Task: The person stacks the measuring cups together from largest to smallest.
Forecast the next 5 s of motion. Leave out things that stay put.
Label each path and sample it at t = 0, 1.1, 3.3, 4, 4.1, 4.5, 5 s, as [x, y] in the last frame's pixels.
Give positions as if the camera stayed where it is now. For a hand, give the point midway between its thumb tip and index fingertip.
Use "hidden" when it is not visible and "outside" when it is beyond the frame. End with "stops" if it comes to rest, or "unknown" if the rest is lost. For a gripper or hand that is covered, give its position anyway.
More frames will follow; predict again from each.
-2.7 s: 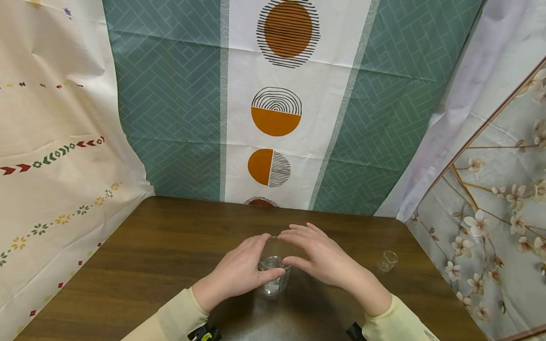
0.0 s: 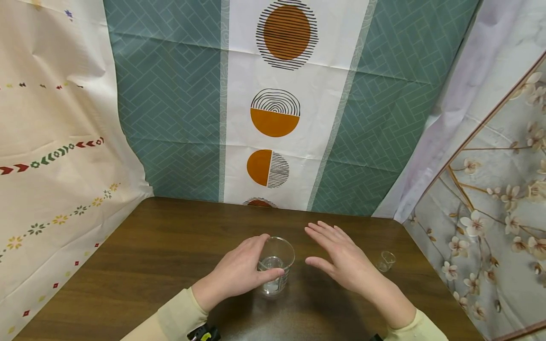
right hand: [303, 246] [314, 243] unknown

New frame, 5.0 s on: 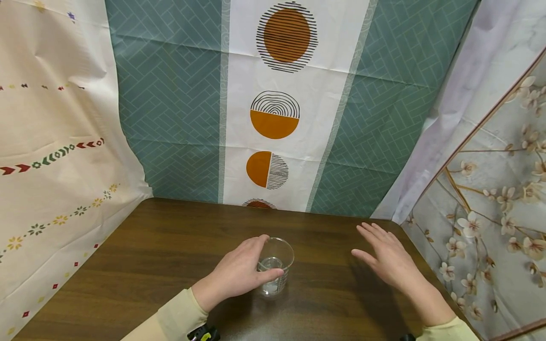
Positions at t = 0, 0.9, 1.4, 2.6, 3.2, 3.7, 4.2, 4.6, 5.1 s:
right hand: [353, 240] [361, 241] [366, 242] [376, 244] [379, 246] [382, 249] stops

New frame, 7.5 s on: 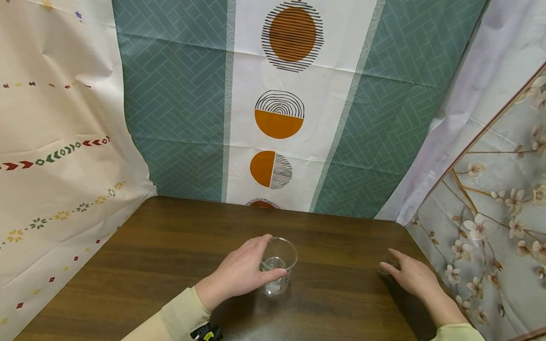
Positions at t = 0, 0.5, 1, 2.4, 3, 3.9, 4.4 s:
smallest clear measuring cup: [387, 263] [387, 263] [389, 263] [387, 263] [380, 260] [369, 256] [360, 253]
right hand: [383, 257] [387, 259] [388, 260] [386, 260] [381, 255] [368, 252] [360, 250]

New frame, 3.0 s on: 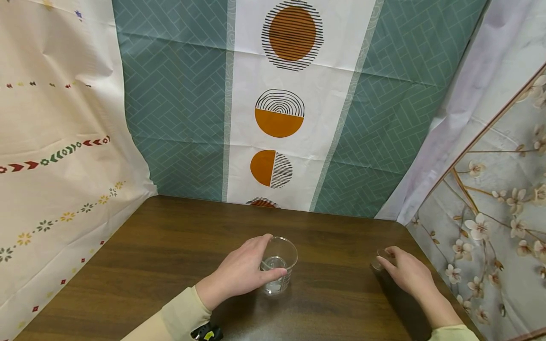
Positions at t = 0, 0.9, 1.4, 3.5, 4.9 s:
smallest clear measuring cup: [381, 260] [369, 255] [360, 253] [338, 249] [325, 247]
right hand: [381, 255] [369, 251] [360, 249] [336, 247] [322, 245]

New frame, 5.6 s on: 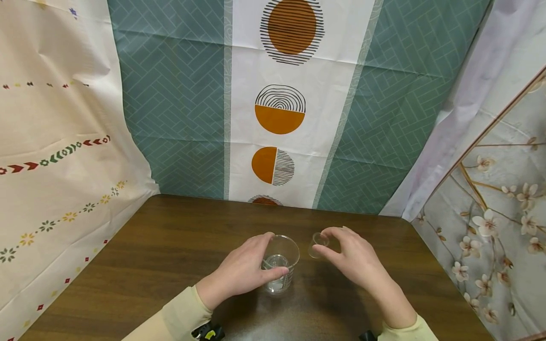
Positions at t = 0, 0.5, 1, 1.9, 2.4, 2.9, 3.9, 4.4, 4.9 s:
smallest clear measuring cup: [318, 245] [314, 243] [310, 240] [297, 239] [290, 243] [285, 248] [282, 252] stops
right hand: [316, 243] [312, 241] [308, 239] [293, 240] [286, 242] [281, 246] [280, 251] stops

